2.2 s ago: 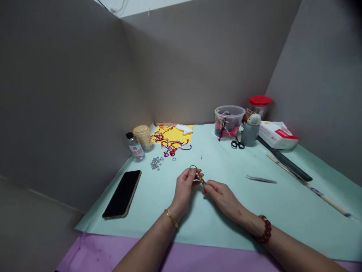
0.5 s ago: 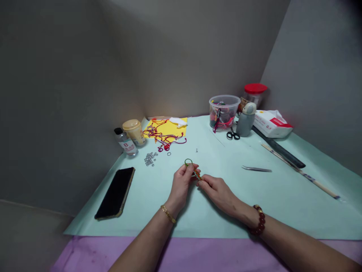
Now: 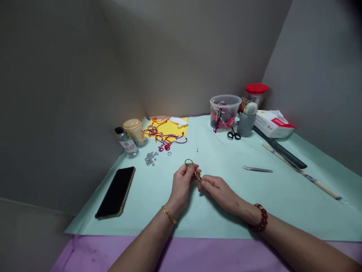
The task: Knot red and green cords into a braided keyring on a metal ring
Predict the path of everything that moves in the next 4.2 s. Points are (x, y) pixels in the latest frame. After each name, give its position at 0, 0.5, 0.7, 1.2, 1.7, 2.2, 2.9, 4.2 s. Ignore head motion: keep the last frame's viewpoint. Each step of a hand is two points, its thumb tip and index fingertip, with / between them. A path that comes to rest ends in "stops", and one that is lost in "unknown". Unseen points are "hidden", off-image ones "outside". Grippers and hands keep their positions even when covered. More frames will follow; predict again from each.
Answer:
red and green braided keyring: (198, 177) (198, 176) (199, 178) (197, 177) (202, 176) (209, 185) (212, 191) (199, 181)
left hand: (194, 163)/(197, 167) (198, 165)/(199, 166) (198, 165)/(199, 167) (192, 162)/(194, 163) (199, 166)/(203, 168) (202, 169)/(202, 173) (201, 167)/(200, 173) (193, 162)/(196, 167)
right hand: (202, 183)/(201, 192) (200, 182)/(199, 189) (200, 183)/(198, 191) (198, 183)/(202, 192) (200, 179)/(199, 183) (201, 176)/(205, 187) (200, 176)/(201, 186) (200, 181)/(196, 191)

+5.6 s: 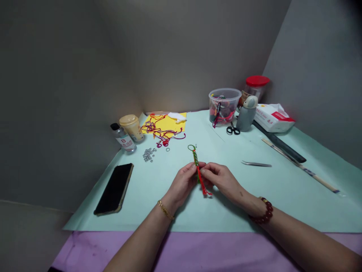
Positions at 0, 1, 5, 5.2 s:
red and green braided keyring: (198, 168) (199, 170) (220, 113) (219, 114)
left hand: (198, 165)/(206, 166) (201, 165)/(203, 170) (209, 184)/(217, 188) (203, 178)/(211, 178)
right hand: (201, 172)/(203, 177) (204, 173)/(203, 180) (219, 110)/(218, 114) (219, 121)/(220, 116)

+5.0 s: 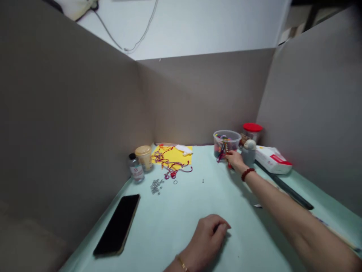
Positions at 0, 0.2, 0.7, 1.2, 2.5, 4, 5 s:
magenta cord with ring: (178, 170) (178, 170) (178, 170) (181, 169) (165, 156) (198, 170) (202, 167)
left hand: (223, 225)/(232, 231) (216, 216)/(224, 217) (189, 187)/(191, 183) (176, 171)/(175, 171) (164, 136)/(166, 136) (174, 167)/(175, 167) (173, 163)/(172, 166)
right hand: (226, 148)/(226, 150) (227, 157)/(228, 153) (216, 178)/(215, 176) (216, 178)/(214, 176) (214, 180)/(211, 179) (224, 171)/(222, 173) (235, 165)/(235, 166)

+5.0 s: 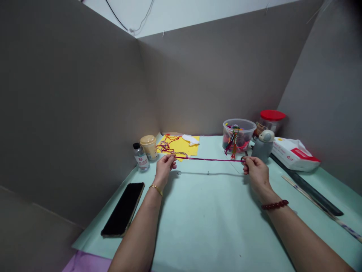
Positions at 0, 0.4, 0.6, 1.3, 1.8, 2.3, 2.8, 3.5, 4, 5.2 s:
magenta cord with ring: (207, 159) (207, 159) (207, 159) (208, 171) (212, 173) (213, 173) (224, 177) (224, 188) (215, 174) (216, 176)
left hand: (176, 154)/(175, 157) (175, 153)/(174, 157) (174, 153)/(173, 156) (180, 153)/(179, 157) (208, 164)/(212, 171) (212, 172)/(212, 174) (210, 173)/(211, 178) (213, 171)/(212, 182) (218, 174)/(222, 178) (210, 171)/(212, 173)
right hand: (244, 158)/(244, 160) (245, 158)/(245, 160) (246, 158)/(245, 158) (248, 158)/(248, 156) (212, 174)/(214, 179) (214, 173)/(216, 179) (226, 166)/(225, 166) (218, 172)/(216, 176) (217, 174)/(215, 176) (220, 170)/(218, 173)

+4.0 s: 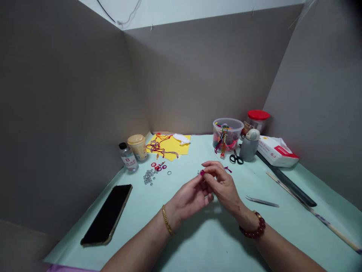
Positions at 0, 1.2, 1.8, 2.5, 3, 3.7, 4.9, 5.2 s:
magenta cord with ring: (203, 174) (204, 176) (202, 177) (219, 171) (224, 169) (224, 169) (207, 185) (207, 184)
left hand: (206, 173)/(210, 178) (199, 171)/(200, 173) (199, 170)/(198, 174) (202, 177)/(202, 180) (200, 177)/(206, 177) (199, 176)/(202, 174) (198, 173)/(199, 177) (199, 173)/(199, 177)

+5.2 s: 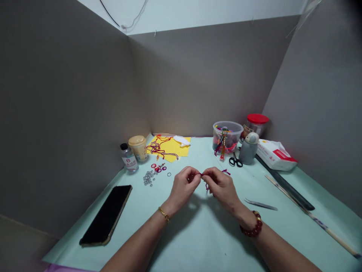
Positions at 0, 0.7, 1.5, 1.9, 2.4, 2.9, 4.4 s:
magenta cord with ring: (206, 186) (206, 186) (206, 188) (204, 188) (203, 178) (203, 180) (207, 189)

